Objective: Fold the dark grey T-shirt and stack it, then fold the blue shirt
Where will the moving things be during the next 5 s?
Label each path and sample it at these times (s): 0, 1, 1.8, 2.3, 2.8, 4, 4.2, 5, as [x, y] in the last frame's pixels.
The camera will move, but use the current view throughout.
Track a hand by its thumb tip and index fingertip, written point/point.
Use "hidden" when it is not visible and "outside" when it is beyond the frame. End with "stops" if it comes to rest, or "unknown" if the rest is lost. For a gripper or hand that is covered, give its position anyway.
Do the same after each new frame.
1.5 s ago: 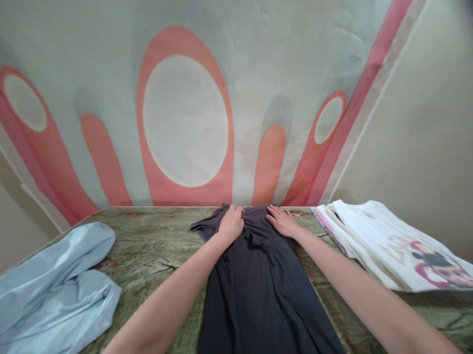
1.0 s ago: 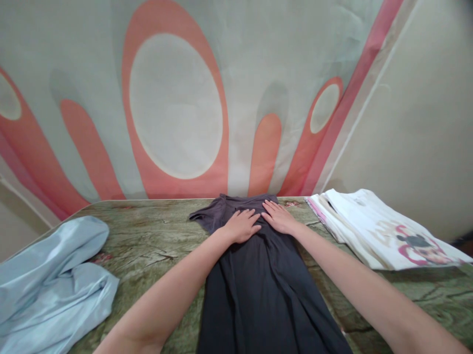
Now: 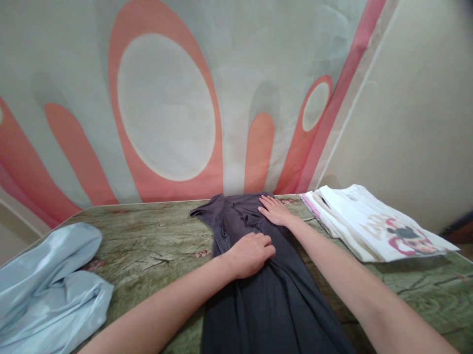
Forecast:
dark grey T-shirt: [260, 275] [262, 275] [265, 291] [270, 293] [270, 309] [256, 290] [256, 290] [262, 272]
left hand: [267, 259]/[271, 258] [310, 343]/[312, 332] outside [301, 349]/[302, 308] [289, 277]/[286, 256] [251, 222]/[252, 224] [248, 225]/[251, 225] [267, 243]/[266, 228]
right hand: [259, 208]/[259, 199] [278, 235]/[274, 220] [288, 249]/[280, 233] [316, 283]/[300, 257] [344, 346]/[327, 334] [278, 315]/[266, 273] [279, 316]/[265, 275] [278, 235]/[269, 224]

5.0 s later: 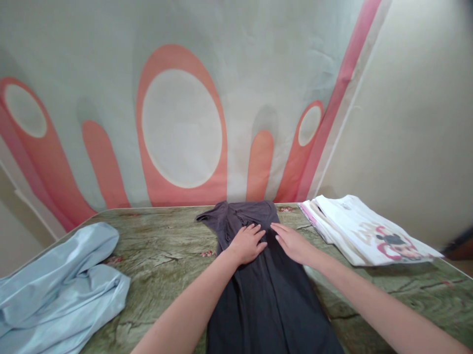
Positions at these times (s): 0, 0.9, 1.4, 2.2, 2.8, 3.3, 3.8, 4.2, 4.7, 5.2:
dark grey T-shirt: [262, 272] [261, 269] [261, 270] [261, 268] [259, 262] [261, 264] [259, 263] stops
left hand: [267, 245]/[267, 233] [269, 248]/[267, 234] [268, 248]/[267, 234] [265, 242]/[262, 230] [245, 223]/[247, 216] [253, 207]/[251, 207] [263, 210]/[263, 207] [256, 215]/[248, 210] [249, 212]/[248, 212] [244, 215]/[243, 210]
right hand: [277, 238]/[269, 228] [271, 226]/[269, 219] [267, 238]/[266, 226] [274, 249]/[274, 233] [274, 208]/[270, 207] [275, 209]/[272, 204] [286, 206]/[283, 200] [278, 205]/[275, 203] [276, 204]/[277, 206] [275, 205]/[277, 208]

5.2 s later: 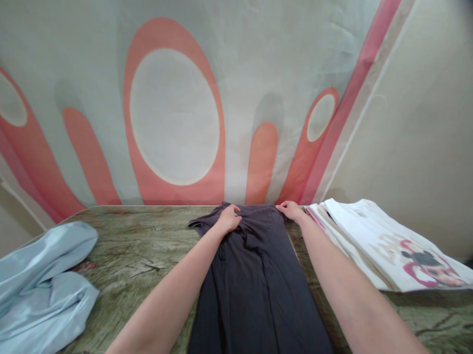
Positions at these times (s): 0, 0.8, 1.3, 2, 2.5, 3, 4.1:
left hand: [240, 218]/[240, 212] [241, 219]/[240, 211] [241, 218]/[240, 213] [251, 258]/[254, 255] [250, 256]/[252, 253] [234, 238]/[242, 232] [238, 221]/[245, 219]
right hand: [277, 207]/[279, 211] [272, 214]/[271, 205] [264, 223]/[270, 211] [260, 226]/[262, 215] [258, 226]/[258, 218] [247, 242]/[248, 243] [248, 241]/[247, 243]

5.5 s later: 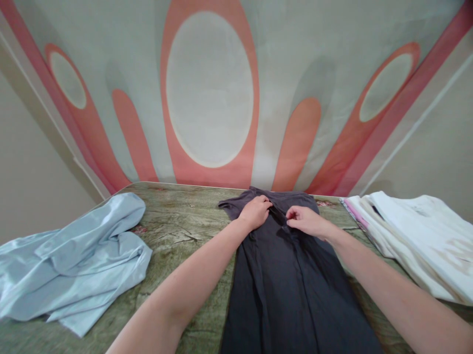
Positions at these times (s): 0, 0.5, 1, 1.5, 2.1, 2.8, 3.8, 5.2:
left hand: [268, 210]/[273, 206] [271, 212]/[272, 212] [279, 222]/[280, 220] [276, 222]/[283, 221] [276, 220]/[280, 220] [273, 224]/[276, 226] [269, 227]/[275, 226] [265, 203]/[270, 200]
right hand: [289, 224]/[288, 220] [286, 222]/[285, 218] [290, 222]/[285, 214] [295, 222]/[283, 220] [302, 227]/[299, 229] [296, 226]/[294, 226] [282, 222]/[278, 220] [289, 213]/[286, 202]

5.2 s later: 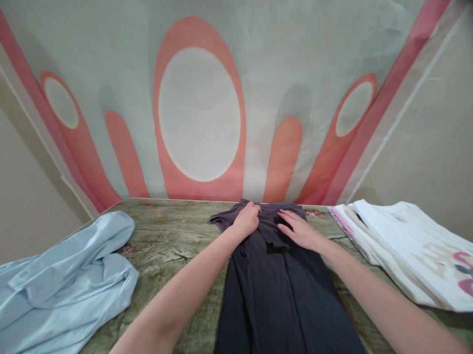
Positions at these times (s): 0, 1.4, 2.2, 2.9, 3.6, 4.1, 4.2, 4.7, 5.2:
left hand: [257, 216]/[261, 213] [218, 226]/[221, 223] [224, 215]/[221, 212] [231, 197]/[232, 192] [252, 206]/[260, 202] [253, 221]/[253, 213] [254, 222]/[252, 211] [267, 235]/[263, 226] [272, 236]/[273, 236]
right hand: [279, 226]/[276, 215] [276, 233]/[275, 219] [235, 231]/[235, 223] [245, 228]/[239, 225] [282, 242]/[276, 242] [282, 222]/[287, 225] [282, 220]/[287, 223] [285, 220]/[285, 216] [289, 218]/[286, 209]

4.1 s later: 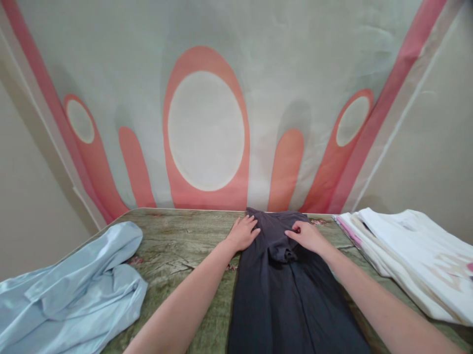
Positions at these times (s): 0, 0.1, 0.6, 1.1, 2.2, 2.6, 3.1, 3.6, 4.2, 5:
dark grey T-shirt: [287, 281] [287, 282] [288, 289] [288, 291] [289, 289] [290, 288] [286, 279] stops
left hand: [259, 230]/[259, 222] [261, 232]/[258, 220] [274, 245]/[270, 235] [280, 246]/[280, 245] [292, 249]/[290, 247] [292, 253]/[296, 244] [273, 241]/[258, 226] [274, 240]/[254, 226] [274, 241]/[253, 225] [279, 246]/[271, 229]
right hand: [288, 231]/[294, 234] [289, 229]/[294, 232] [292, 229]/[291, 225] [295, 226]/[292, 218] [296, 227]/[293, 214] [298, 230]/[296, 218] [260, 209]/[263, 210] [256, 209]/[257, 208] [269, 222]/[265, 212] [290, 218]/[291, 216]

